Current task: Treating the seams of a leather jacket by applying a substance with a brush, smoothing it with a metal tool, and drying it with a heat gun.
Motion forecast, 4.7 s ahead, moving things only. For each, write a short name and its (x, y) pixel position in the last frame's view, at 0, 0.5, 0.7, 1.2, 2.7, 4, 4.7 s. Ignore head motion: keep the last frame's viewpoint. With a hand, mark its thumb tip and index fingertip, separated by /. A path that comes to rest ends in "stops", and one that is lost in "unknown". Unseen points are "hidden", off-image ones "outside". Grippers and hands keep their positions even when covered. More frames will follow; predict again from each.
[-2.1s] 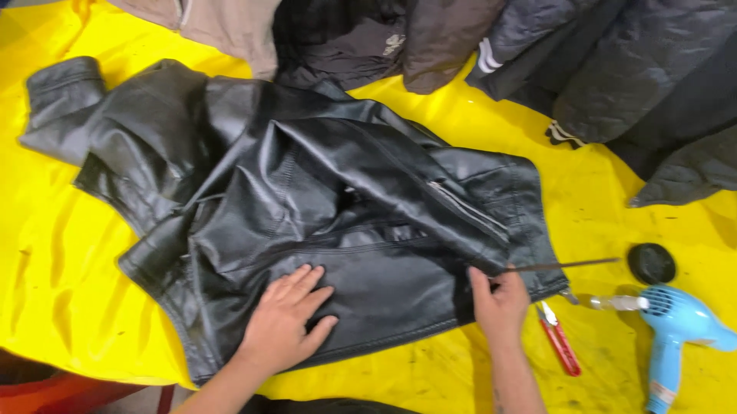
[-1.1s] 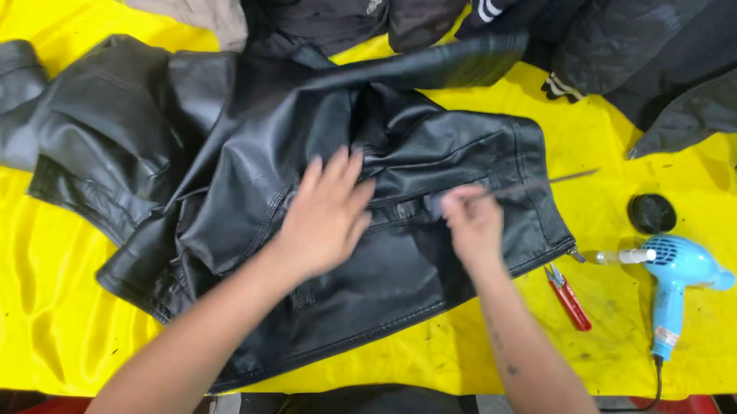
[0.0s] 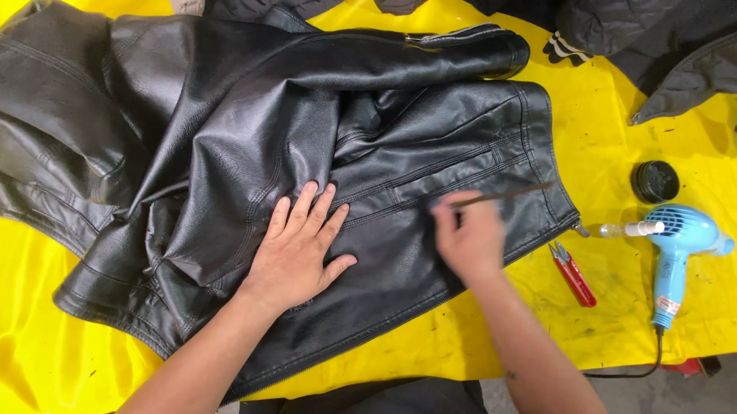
long thin applicator brush: (489, 198) (428, 213) (511, 180) (440, 173) (407, 184) (424, 180) (389, 185)
left hand: (357, 259)/(345, 208) (333, 238)/(324, 200) (324, 240)/(315, 195) (331, 253)/(320, 200) (330, 257)/(319, 208) (335, 249)/(325, 204) (335, 248)/(325, 203)
right hand: (439, 206)/(445, 204) (380, 225)/(387, 222) (454, 196)/(460, 193) (377, 202)/(390, 196) (349, 219)/(351, 210) (371, 201)/(375, 203) (355, 238)/(358, 229)

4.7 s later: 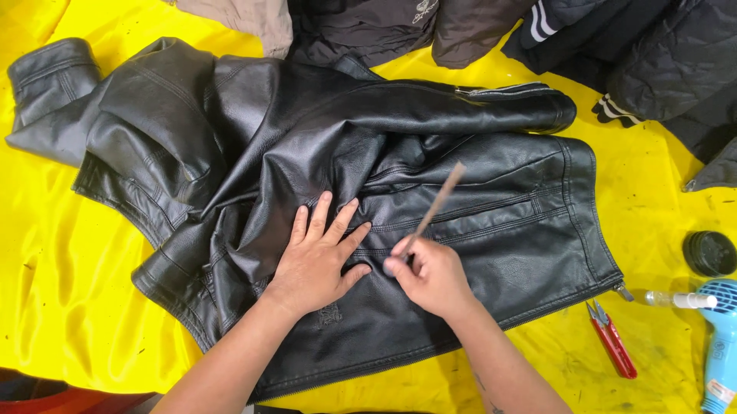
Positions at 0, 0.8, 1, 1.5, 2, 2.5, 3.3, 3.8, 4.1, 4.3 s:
long thin applicator brush: (428, 216) (554, 196) (477, 214) (469, 223) (490, 220) (500, 196) (504, 202) stops
blue hair dryer (heat gun): (723, 313) (723, 313) (723, 313) (723, 313) (723, 313) (723, 313) outside outside (612, 341) (645, 322)
left hand: (370, 268)/(366, 225) (366, 269)/(365, 226) (366, 270)/(365, 226) (365, 272)/(364, 228) (361, 274)/(361, 227) (356, 278)/(358, 228) (369, 292)/(368, 235) (473, 348)/(489, 298) (468, 348)/(481, 298) (435, 347)/(452, 290)
right hand: (389, 262)/(393, 254) (496, 214)/(501, 215) (430, 232)/(438, 228) (425, 237)/(436, 230) (442, 230)/(450, 229) (465, 235)/(468, 233) (699, 351)/(728, 374) outside outside/(612, 397) (638, 392)/(656, 388)

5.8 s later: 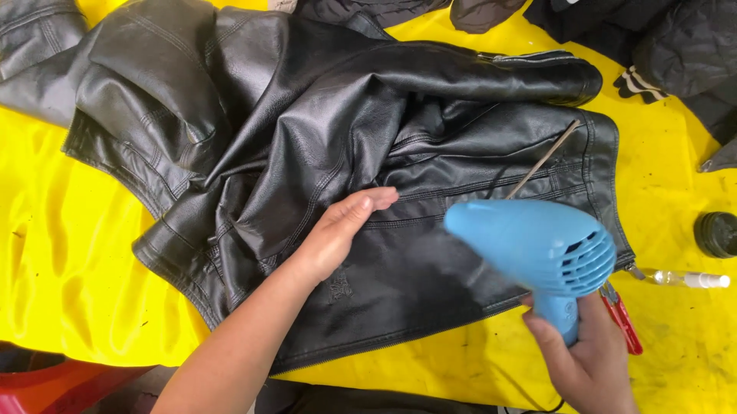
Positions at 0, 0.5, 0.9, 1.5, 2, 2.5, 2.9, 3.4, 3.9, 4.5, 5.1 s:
blue hair dryer (heat gun): (541, 251) (504, 290) (483, 302) (603, 280) (657, 315) (614, 338) (622, 315) (631, 264) (534, 286) (528, 237) (460, 278)
left hand: (370, 199)/(394, 193) (293, 162)/(343, 152) (291, 161)/(344, 153) (324, 179)/(354, 163) (429, 305)/(442, 259) (427, 305)/(444, 258) (428, 305)/(442, 258) (429, 304)/(443, 257) (419, 262)/(425, 234) (308, 171)/(328, 163) (297, 164)/(322, 159)
right hand: (531, 316)/(539, 294) (517, 362)/(504, 353) (507, 373)/(500, 365) (597, 349)/(599, 334) (665, 395)/(648, 382) (646, 412)/(618, 393) (642, 385)/(632, 373) (616, 332)/(640, 314) (559, 360)/(544, 336) (523, 306)/(544, 290) (489, 345)/(478, 321)

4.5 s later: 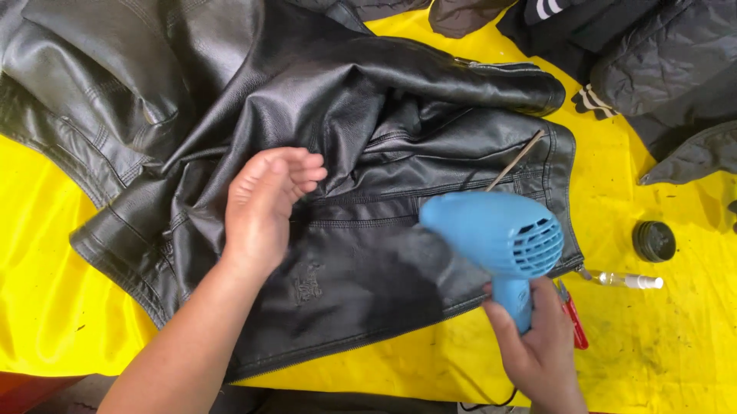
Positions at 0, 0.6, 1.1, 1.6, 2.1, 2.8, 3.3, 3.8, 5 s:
blue hair dryer (heat gun): (497, 237) (432, 277) (586, 251) (572, 313) (579, 310) (566, 250) (590, 226) (570, 250) (563, 337)
left hand: (281, 162)/(303, 155) (269, 153)/(296, 150) (385, 270)/(391, 227) (386, 270)/(395, 226) (385, 271)/(393, 228) (386, 271)/(393, 227) (385, 271)/(391, 227) (385, 270)/(393, 227) (398, 314)/(418, 263)
right hand: (490, 304)/(509, 288) (460, 343)/(448, 319) (562, 313)/(575, 299) (590, 383)/(578, 368) (601, 379)/(583, 359) (560, 310)/(565, 294) (567, 284)/(595, 272) (571, 317)/(566, 293) (586, 408)/(577, 379)

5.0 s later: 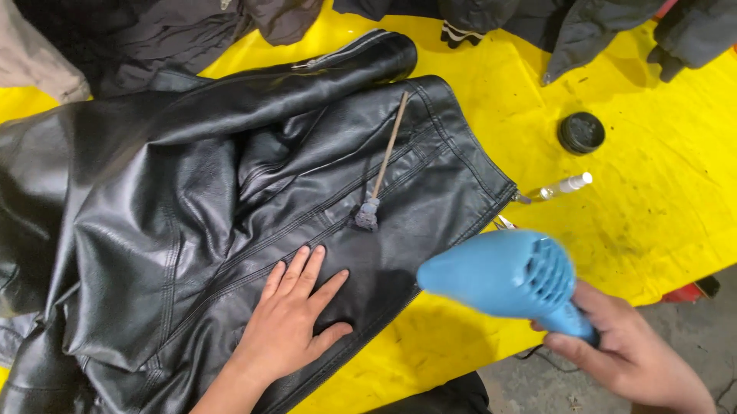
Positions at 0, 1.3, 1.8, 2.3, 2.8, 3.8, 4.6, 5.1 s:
long thin applicator brush: (385, 161) (385, 161) (385, 161) (385, 161) (382, 152) (482, 174) (443, 286) (509, 224)
blue hair dryer (heat gun): (507, 278) outside (633, 186) (631, 192) stops
right hand: (545, 339)/(534, 312) (674, 218)/(722, 218) (604, 219)/(644, 210) (548, 224)/(576, 205) (356, 206)/(369, 206) (432, 200)/(444, 194) (393, 296)/(399, 283) (451, 232)/(461, 225)

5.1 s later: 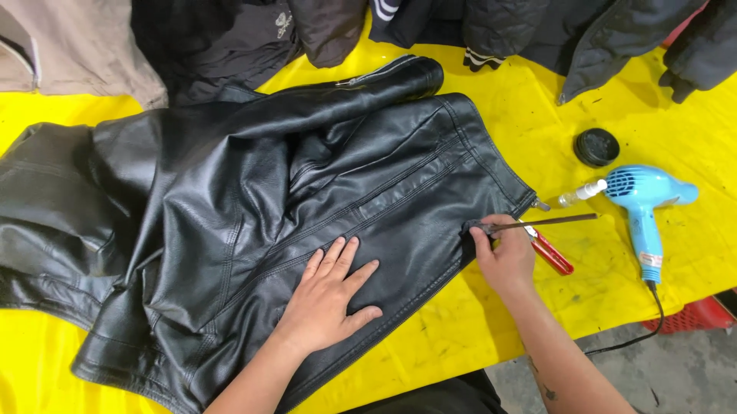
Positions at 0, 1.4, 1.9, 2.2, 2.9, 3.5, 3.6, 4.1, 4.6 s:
long thin applicator brush: (530, 223) (633, 182) (654, 126) (643, 109) (636, 115) (647, 78) (555, 95) (451, 142) (457, 144)
left hand: (380, 311)/(376, 262) (380, 311)/(374, 263) (378, 313)/(373, 264) (380, 312)/(373, 263) (379, 312)/(372, 263) (381, 310)/(373, 261) (385, 268)/(373, 236) (369, 224)/(360, 193) (372, 219)/(366, 190)
right hand: (475, 229)/(484, 224) (584, 190)/(568, 198) (642, 135)/(629, 135) (628, 118)/(617, 124) (621, 128)/(618, 145) (596, 83)/(592, 90) (484, 136)/(471, 131) (422, 156)/(426, 150) (442, 143)/(446, 138)

